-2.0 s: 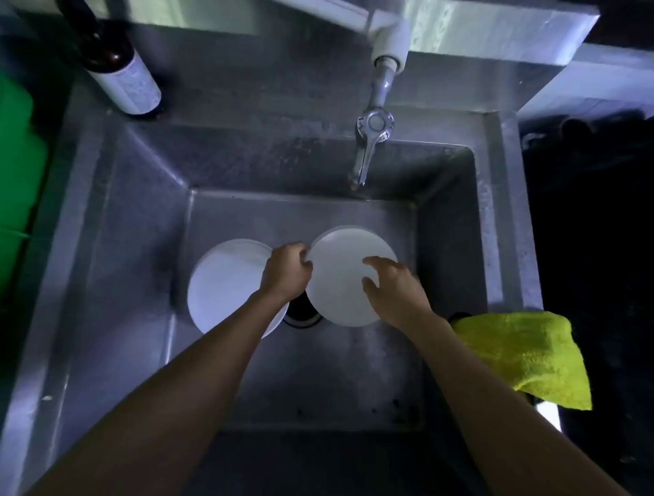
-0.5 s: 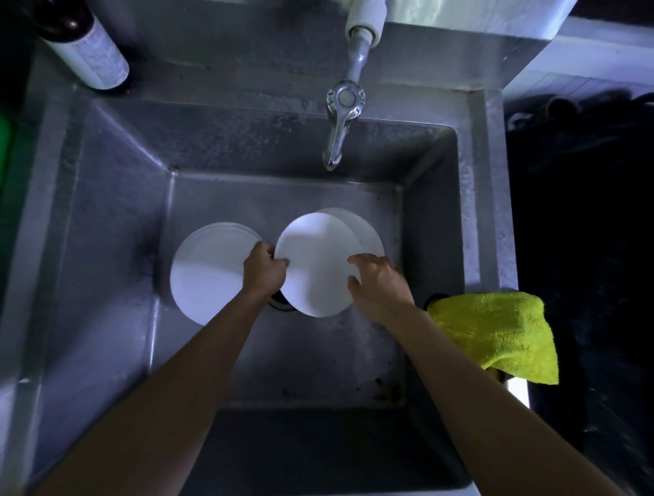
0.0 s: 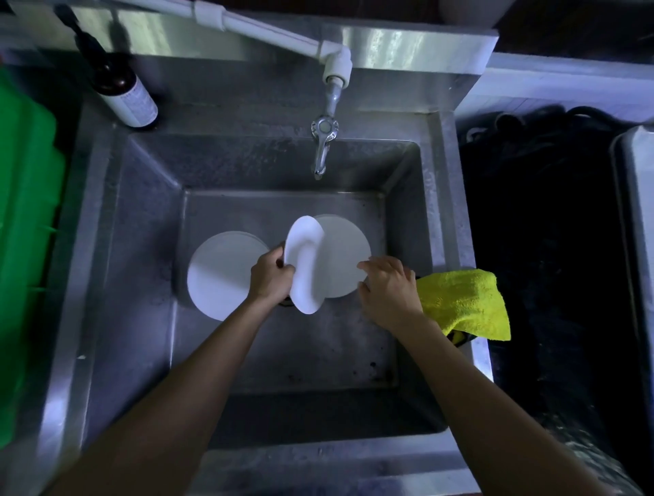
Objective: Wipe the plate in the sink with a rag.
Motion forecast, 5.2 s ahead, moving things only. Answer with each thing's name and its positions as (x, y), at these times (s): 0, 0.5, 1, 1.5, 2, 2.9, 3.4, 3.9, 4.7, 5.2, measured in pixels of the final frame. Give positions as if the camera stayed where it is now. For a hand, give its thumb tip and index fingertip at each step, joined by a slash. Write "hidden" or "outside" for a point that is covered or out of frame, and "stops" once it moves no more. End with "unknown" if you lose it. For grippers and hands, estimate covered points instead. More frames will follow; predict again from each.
white round plate: (305, 264) (338, 271) (366, 271) (374, 272) (382, 271) (369, 254) (348, 236) (341, 235) (364, 267) (371, 294)
yellow rag with black trim: (464, 304) (464, 304) (456, 296) (403, 286) (387, 285) (391, 212) (380, 267) (377, 277) (349, 218) (327, 247)
left hand: (284, 271)/(301, 253) (311, 281)/(319, 259) (333, 282)/(338, 259) (336, 298)/(346, 272) (336, 319)/(348, 283) (330, 300)/(332, 266) (312, 265)/(309, 240) (292, 259)/(296, 240) (325, 314)/(324, 279) (327, 335)/(327, 299)
right hand: (363, 281)/(361, 262) (428, 318)/(437, 280) (458, 314)/(459, 294) (419, 308)/(415, 266) (382, 308)/(375, 266) (384, 225)/(388, 183) (367, 282)/(366, 244) (362, 296)/(362, 254) (334, 235)/(331, 185) (313, 280)/(302, 229)

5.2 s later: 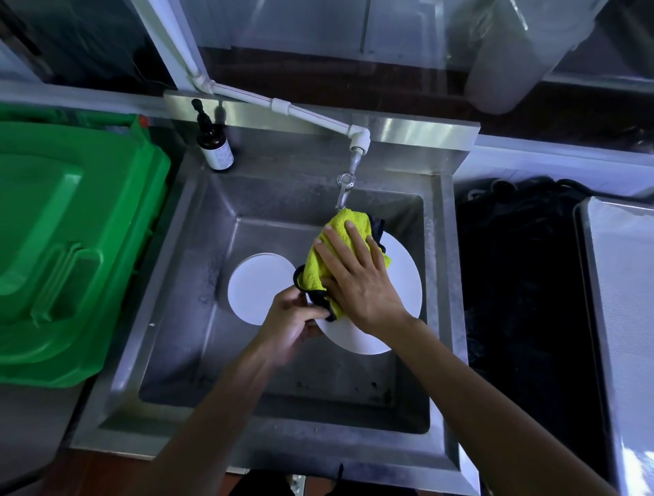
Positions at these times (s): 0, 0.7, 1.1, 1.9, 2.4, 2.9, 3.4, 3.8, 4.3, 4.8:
white round plate: (364, 290) (335, 256) (334, 248) (339, 267) (344, 289) (340, 289) (332, 268) (327, 275) (315, 262) (333, 262)
yellow rag with black trim: (337, 256) (372, 261) (355, 284) (387, 266) (376, 265) (362, 277) (357, 271) (355, 286) (344, 294) (343, 295)
left hand: (330, 314)/(333, 292) (310, 293)/(310, 268) (312, 286)/(312, 261) (300, 288)/(303, 270) (306, 281)/(319, 270) (312, 274)/(305, 280) (283, 250)/(309, 282) (297, 270)/(302, 269) (298, 268)/(299, 262) (322, 275)/(325, 263)
right hand: (325, 275)/(322, 242) (365, 264)/(379, 237) (339, 286)/(354, 261) (383, 265)/(403, 237) (377, 268)/(383, 231) (381, 280)/(369, 249) (377, 278)/(372, 253) (367, 298)/(353, 270) (360, 301)/(354, 259) (343, 280)/(348, 261)

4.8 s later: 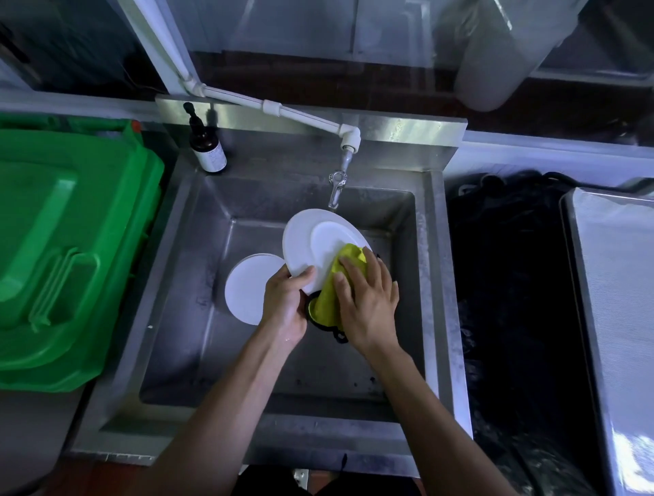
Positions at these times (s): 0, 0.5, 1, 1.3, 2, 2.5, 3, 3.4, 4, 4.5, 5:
white round plate: (327, 258) (327, 259) (331, 270) (343, 286) (346, 299) (351, 308) (339, 276) (329, 249) (329, 242) (329, 257) (340, 279)
yellow rag with black trim: (338, 289) (344, 292) (370, 270) (360, 259) (332, 283) (345, 270) (366, 255) (365, 259) (341, 274) (374, 273) (361, 256)
left hand: (317, 271)/(319, 259) (312, 269)/(316, 259) (305, 285)/(314, 271) (315, 300)/(323, 284) (322, 301)/(328, 290) (327, 309)/(333, 298) (312, 290)/(320, 272) (313, 267)/(317, 251) (311, 254)/(317, 245) (303, 273)/(310, 258) (314, 297)/(323, 279)
right hand: (338, 275)/(342, 257) (340, 295)/(342, 265) (376, 257)/(385, 234) (364, 246)/(366, 218) (328, 288)/(310, 263) (344, 258)/(328, 237) (372, 240)/(372, 218) (372, 249)/(379, 225) (336, 279)/(338, 249) (382, 260)/(393, 236) (366, 247)/(367, 216)

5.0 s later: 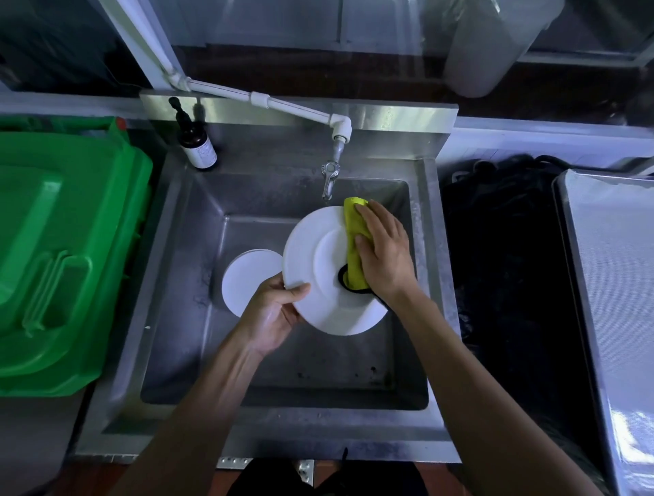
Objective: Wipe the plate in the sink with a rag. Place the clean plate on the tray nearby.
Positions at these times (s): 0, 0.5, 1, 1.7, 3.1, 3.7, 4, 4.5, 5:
white round plate: (337, 270) (340, 286) (332, 278) (309, 235) (458, 221) outside outside outside outside
yellow rag with black trim: (357, 246) (321, 265) (346, 249) (341, 284) (526, 309) outside outside outside outside
left hand: (312, 289)/(319, 271) (311, 293)/(320, 281) (304, 293)/(312, 276) (295, 259)/(297, 244) (419, 237)/(457, 236) (636, 237)/outside outside (629, 278)/outside (623, 291)/(645, 280)
right hand: (362, 237)/(361, 206) (313, 265)/(299, 239) (347, 237)/(351, 209) (347, 272)/(364, 247) (529, 294)/(532, 268) outside outside outside outside

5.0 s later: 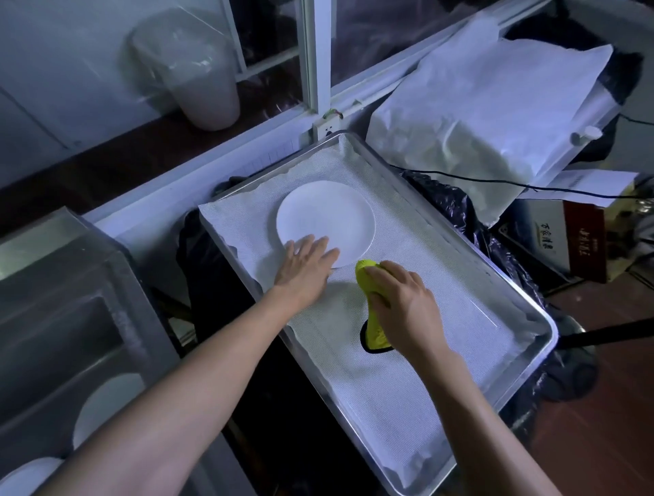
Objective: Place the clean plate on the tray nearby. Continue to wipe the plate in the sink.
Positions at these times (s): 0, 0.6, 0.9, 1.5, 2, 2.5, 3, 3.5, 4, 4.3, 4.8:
white round plate: (326, 224) (342, 214) stops
white round plate: (107, 408) (107, 408) (107, 408) (107, 408) (107, 408) (109, 426) (113, 424) (100, 440) (57, 472) (22, 495) outside
yellow rag with black trim: (375, 306) (256, 332) (103, 426) (36, 483) (96, 441) (107, 431) (112, 434) (113, 436) (104, 456) (84, 477) outside
left hand: (323, 269)/(333, 247) (199, 331)/(207, 313) (62, 438)/(79, 433) outside (52, 478)/(57, 479) (92, 444)/(75, 453) (94, 445)/(76, 455) (83, 463)/(71, 473) outside/(36, 491) outside/(20, 479) outside
right hand: (375, 289)/(366, 274) (256, 320)/(242, 294) (104, 409)/(81, 381) (34, 470)/(15, 452) (93, 431)/(79, 414) (103, 420)/(90, 404) (110, 423)/(97, 407) (110, 425)/(97, 408) (101, 445)/(89, 427) (81, 465)/(67, 445) outside

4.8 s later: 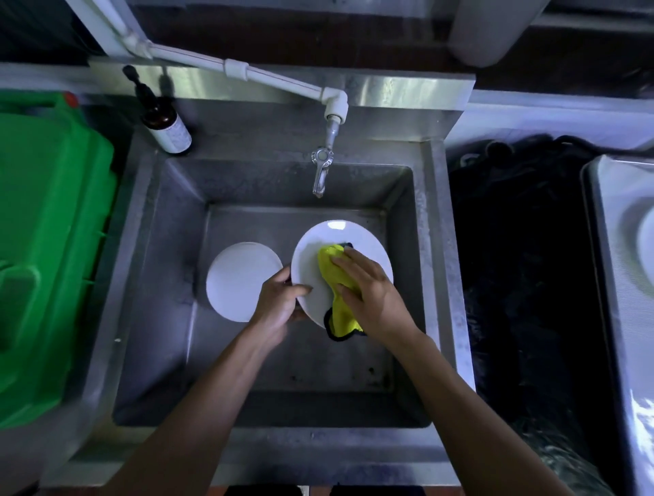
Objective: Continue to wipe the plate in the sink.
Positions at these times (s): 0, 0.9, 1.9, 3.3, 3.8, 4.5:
white round plate: (341, 275) (348, 293) (329, 271) (344, 306) (339, 293) (347, 313)
yellow rag with black trim: (339, 290) (325, 286) (337, 293) (329, 259) (314, 287) (318, 282)
left hand: (309, 292)/(315, 269) (304, 304)/(313, 280) (304, 297)/(305, 269) (305, 308)/(312, 281) (295, 308)/(308, 282) (300, 321)/(311, 297)
right hand: (340, 284)/(334, 257) (325, 294)/(305, 261) (327, 301)/(327, 266) (325, 261)/(313, 222) (317, 302)/(297, 269) (316, 291)/(296, 256)

